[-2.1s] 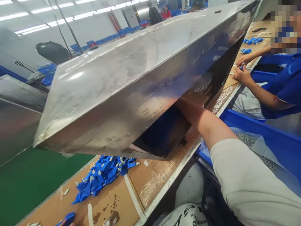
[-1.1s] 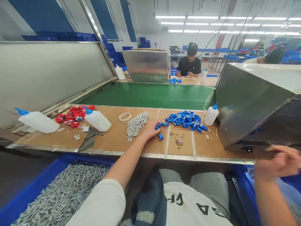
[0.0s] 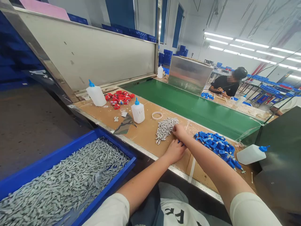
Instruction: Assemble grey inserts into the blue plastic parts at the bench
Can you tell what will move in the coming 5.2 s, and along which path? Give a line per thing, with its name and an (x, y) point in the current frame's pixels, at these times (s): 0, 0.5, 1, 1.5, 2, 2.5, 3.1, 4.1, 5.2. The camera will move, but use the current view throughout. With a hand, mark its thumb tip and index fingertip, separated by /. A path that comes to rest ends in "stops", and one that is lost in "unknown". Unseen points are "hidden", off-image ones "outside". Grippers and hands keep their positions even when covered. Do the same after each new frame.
blue plastic part: (170, 131) hidden hidden hidden hidden (214, 144) (210, 146) (210, 149) (208, 154)
small grey insert: (198, 134) hidden hidden hidden hidden (214, 163) (211, 164) (221, 153) (211, 156)
left hand: (184, 151)/(188, 145) (185, 150)/(187, 146) (185, 150)/(187, 146) (182, 147)/(183, 141) (181, 142)/(183, 136) (218, 150)/(216, 143) (216, 146)/(211, 147) (212, 145)/(206, 150) (208, 148)/(204, 154)
right hand: (175, 132)/(173, 131) (173, 129)/(174, 130) (169, 123)/(168, 121) (175, 133)/(175, 133) (209, 144)/(207, 142) (220, 167)/(214, 164) (213, 165)/(211, 166) (224, 155)/(223, 153) (212, 157)/(211, 161)

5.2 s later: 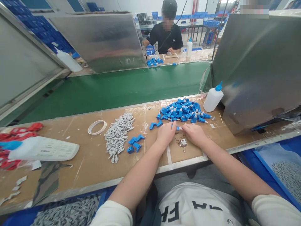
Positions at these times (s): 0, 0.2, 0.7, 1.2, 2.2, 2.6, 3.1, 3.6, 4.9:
blue plastic part: (140, 137) (140, 137) (141, 138) (143, 139) (160, 131) (169, 122) (173, 125) (175, 126) hidden
small grey insert: hidden hidden hidden hidden (174, 124) (183, 140) (186, 129) (179, 126) hidden
left hand: (175, 122)/(174, 131) (173, 122)/(175, 129) (159, 111)/(155, 116) (147, 145)/(139, 139) (160, 133)/(162, 128) (173, 119)/(174, 120) (175, 123)/(176, 126) (176, 123)/(176, 126) (153, 118)/(149, 119)
right hand: (181, 129)/(184, 132) (182, 129)/(183, 132) (184, 126)/(182, 126) (170, 126)/(171, 127) (177, 125)/(175, 125) (188, 139)/(182, 141) (186, 131)/(185, 130) (180, 127)/(179, 127) (198, 122)/(196, 123)

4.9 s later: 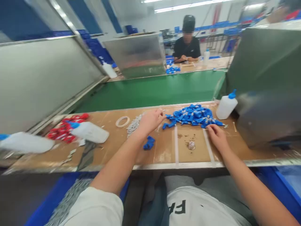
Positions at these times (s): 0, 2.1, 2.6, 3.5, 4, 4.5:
small grey insert: hidden (193, 124) (195, 131) (190, 141) (198, 124) (196, 122)
right hand: (206, 127)/(204, 128) (193, 126)/(194, 125) (195, 133)/(194, 132) (192, 142)/(192, 143) (199, 124)/(200, 126) (198, 121)/(198, 122)

